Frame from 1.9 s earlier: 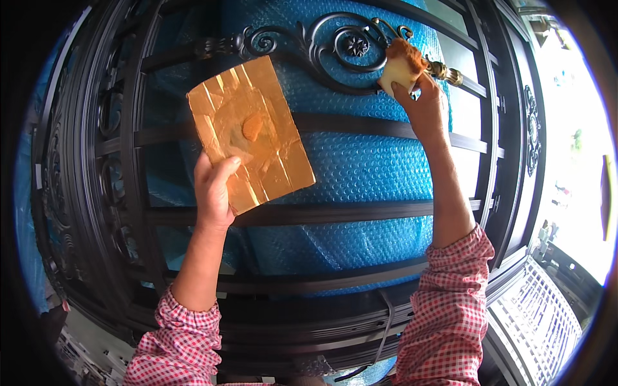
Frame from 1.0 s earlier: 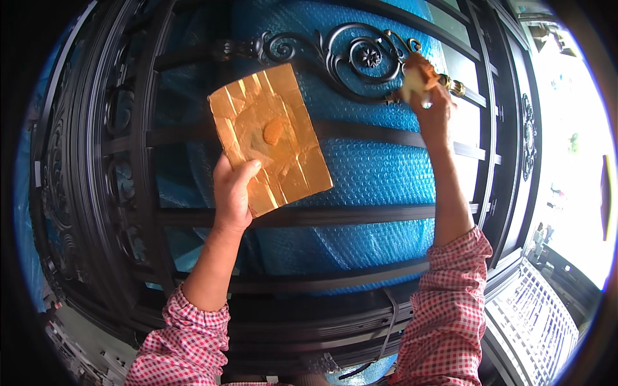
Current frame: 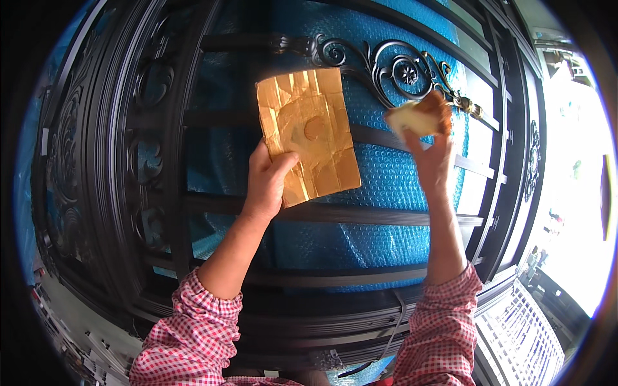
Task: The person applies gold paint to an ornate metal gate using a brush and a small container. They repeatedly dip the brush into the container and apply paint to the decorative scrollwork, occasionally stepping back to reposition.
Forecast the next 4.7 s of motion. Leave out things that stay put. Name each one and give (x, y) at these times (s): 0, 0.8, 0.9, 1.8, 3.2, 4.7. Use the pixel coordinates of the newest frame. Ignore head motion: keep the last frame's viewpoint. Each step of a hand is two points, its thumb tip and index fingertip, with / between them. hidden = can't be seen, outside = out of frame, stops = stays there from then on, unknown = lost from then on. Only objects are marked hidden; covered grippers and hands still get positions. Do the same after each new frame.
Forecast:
gold-coated cardboard palette: (308, 135) (295, 136) (285, 136) (283, 137) stops
paint-stained yellow sponge: (420, 118) (452, 103) (463, 90) (440, 67) (440, 96) (457, 73)
left hand: (294, 153)/(293, 134) (279, 158)/(280, 138) (268, 159)/(269, 139) (266, 159)/(266, 136) (265, 160)/(264, 137) (264, 161)/(261, 138)
right hand: (401, 131)/(415, 111) (432, 107)/(444, 102) (445, 93)/(455, 92) (426, 79)/(435, 75) (432, 106)/(443, 98) (444, 81)/(453, 81)

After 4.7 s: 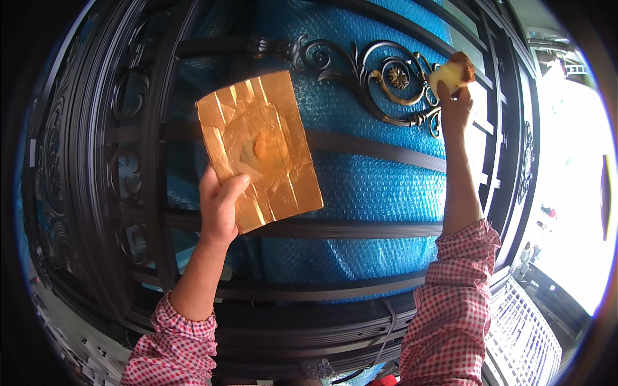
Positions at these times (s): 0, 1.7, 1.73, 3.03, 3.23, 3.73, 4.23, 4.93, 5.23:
paint-stained yellow sponge: (452, 74) (383, 32) (386, 32) (396, 91) (433, 44) (444, 59) (444, 53) (442, 53) (407, 33)
right hand: (437, 83)/(447, 82) (377, 49)/(389, 50) (381, 45)/(392, 46) (375, 105)/(389, 93) (417, 52)/(427, 51) (429, 65)/(439, 65) (427, 60)/(437, 59) (428, 59)/(436, 56) (393, 47)/(406, 52)

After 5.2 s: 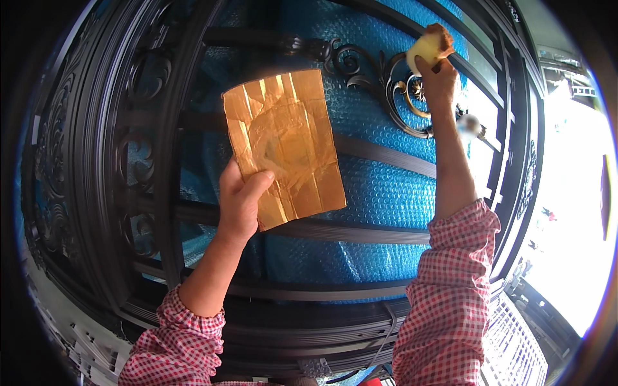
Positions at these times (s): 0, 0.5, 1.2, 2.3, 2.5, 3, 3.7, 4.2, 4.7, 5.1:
paint-stained yellow sponge: (430, 47) (406, 51) (410, 65) (447, 68) (444, 69) (453, 70) (464, 88) (456, 79) (456, 90) (456, 91)
right hand: (416, 59)/(426, 65) (397, 70)/(410, 72) (403, 89)/(415, 88) (433, 80)/(444, 78) (435, 84)/(446, 83) (440, 80)/(449, 78) (449, 97)/(456, 97) (446, 94)/(455, 94) (447, 99)/(454, 100) (447, 105)/(453, 102)

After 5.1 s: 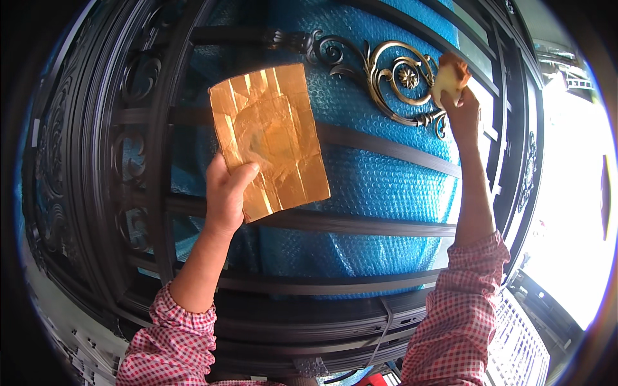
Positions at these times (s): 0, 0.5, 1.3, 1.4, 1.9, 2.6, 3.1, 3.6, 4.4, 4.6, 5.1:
paint-stained yellow sponge: (450, 78) (440, 76) (430, 94) (434, 99) (404, 52) (331, 104) (280, 154) (410, 56) (404, 34) (382, 26) (378, 33)
right hand: (440, 92)/(447, 90) (433, 92)/(442, 89) (429, 107)/(437, 92) (429, 109)/(438, 95) (403, 72)/(413, 70) (323, 127)/(335, 104) (301, 154)/(303, 132) (404, 73)/(414, 69) (394, 54)/(407, 52) (382, 45)/(397, 43) (379, 58)/(392, 54)

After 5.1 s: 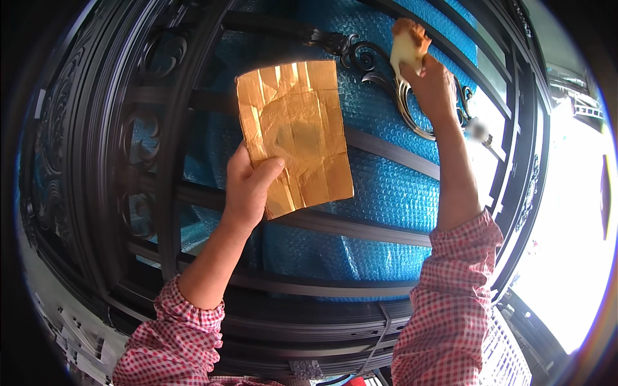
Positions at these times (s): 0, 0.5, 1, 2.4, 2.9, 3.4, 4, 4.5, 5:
paint-stained yellow sponge: (408, 46) (425, 90) (428, 67) (431, 108) (432, 122) (462, 128) (468, 123) (468, 115) (459, 108)
right hand: (407, 70)/(419, 68) (416, 103)/(426, 100) (421, 89)/(432, 89) (422, 127)/(434, 115) (430, 140)/(444, 126) (450, 142)/(459, 133) (456, 136)/(465, 132) (457, 128)/(465, 122) (451, 119)/(461, 117)

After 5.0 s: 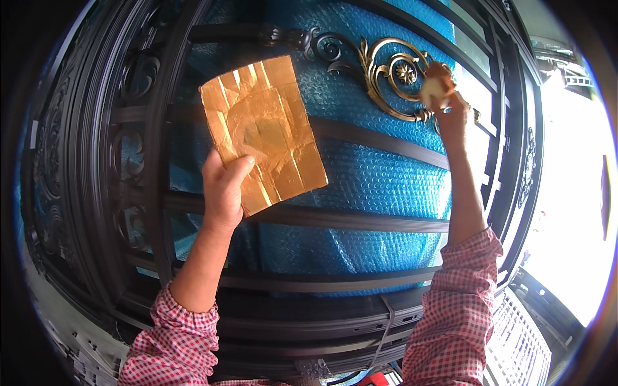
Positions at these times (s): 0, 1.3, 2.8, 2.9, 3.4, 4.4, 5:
paint-stained yellow sponge: (436, 85) (372, 26) (437, 33) (402, 26) (433, 37) (446, 57) (450, 56)
right hand: (430, 97)/(440, 94) (372, 42)/(388, 41) (426, 43)/(434, 43) (409, 43)/(420, 39) (424, 51)/(432, 47) (440, 67)/(445, 64) (444, 68)/(454, 68)

